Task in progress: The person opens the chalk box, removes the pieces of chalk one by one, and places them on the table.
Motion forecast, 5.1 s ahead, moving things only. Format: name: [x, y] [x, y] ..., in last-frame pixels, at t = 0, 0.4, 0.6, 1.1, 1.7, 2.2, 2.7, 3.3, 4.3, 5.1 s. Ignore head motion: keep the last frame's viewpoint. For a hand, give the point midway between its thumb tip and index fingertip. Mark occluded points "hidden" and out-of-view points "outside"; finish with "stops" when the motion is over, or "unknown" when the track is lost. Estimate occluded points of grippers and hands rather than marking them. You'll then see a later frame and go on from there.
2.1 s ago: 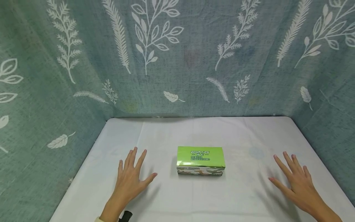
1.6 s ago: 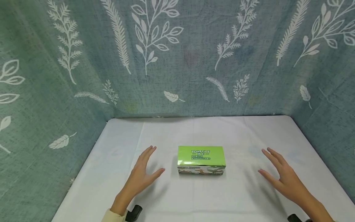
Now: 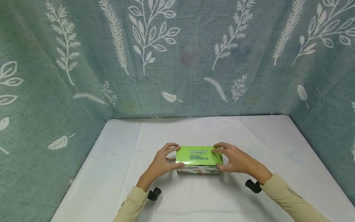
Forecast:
right hand: [208, 158] [208, 158] [208, 158] [208, 157] [208, 157] [208, 159] [208, 158] [207, 156] [206, 158] [209, 151]

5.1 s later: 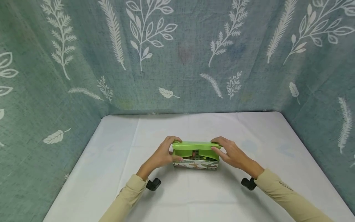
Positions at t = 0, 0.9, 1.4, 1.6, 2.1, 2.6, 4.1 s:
left hand: [177, 150] [174, 137] [178, 145] [173, 143] [165, 141] [167, 148] [174, 147]
right hand: [205, 146] [207, 139] [202, 144] [203, 143] [207, 142] [216, 141] [208, 146]

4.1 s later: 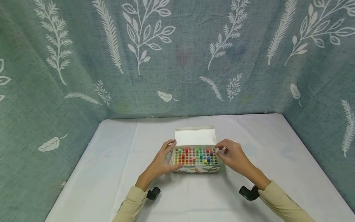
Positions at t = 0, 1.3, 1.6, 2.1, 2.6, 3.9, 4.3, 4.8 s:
purple chalk stick: [214, 151] hidden [214, 151] [216, 139] [227, 134] [244, 144] stops
right hand: [209, 151] [203, 152] [204, 150] [214, 137] [227, 132] [243, 142] [244, 141] [242, 134]

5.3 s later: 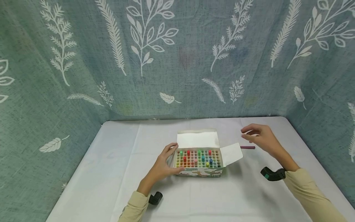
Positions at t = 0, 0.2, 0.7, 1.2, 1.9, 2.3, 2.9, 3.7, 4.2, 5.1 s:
red chalk stick: [210, 152] [210, 152] [210, 152] [210, 152] [208, 152] [209, 151] [212, 145] [228, 137] [237, 137] [249, 144]
right hand: [234, 134] [228, 134] [215, 141] [202, 150] [198, 154] [199, 151] [205, 144] [228, 135] [238, 136] [251, 142]

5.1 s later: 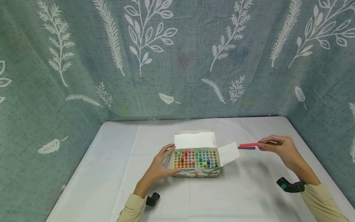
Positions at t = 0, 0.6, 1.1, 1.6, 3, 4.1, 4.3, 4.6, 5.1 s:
red chalk stick: [249, 145] [249, 150] [248, 153] stops
right hand: [252, 143] [251, 148] [249, 150] [249, 152] [228, 144] [201, 161] stops

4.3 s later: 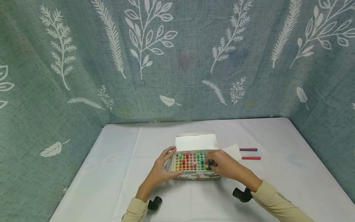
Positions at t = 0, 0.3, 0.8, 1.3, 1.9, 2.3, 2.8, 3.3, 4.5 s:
dark blue chalk stick: [210, 164] [210, 163] [210, 162] [212, 157] [218, 151] [227, 150] [237, 150] [247, 153] [254, 157]
right hand: [200, 165] [200, 165] [201, 163] [205, 156] [217, 149] [227, 147] [238, 147] [249, 150] [257, 156]

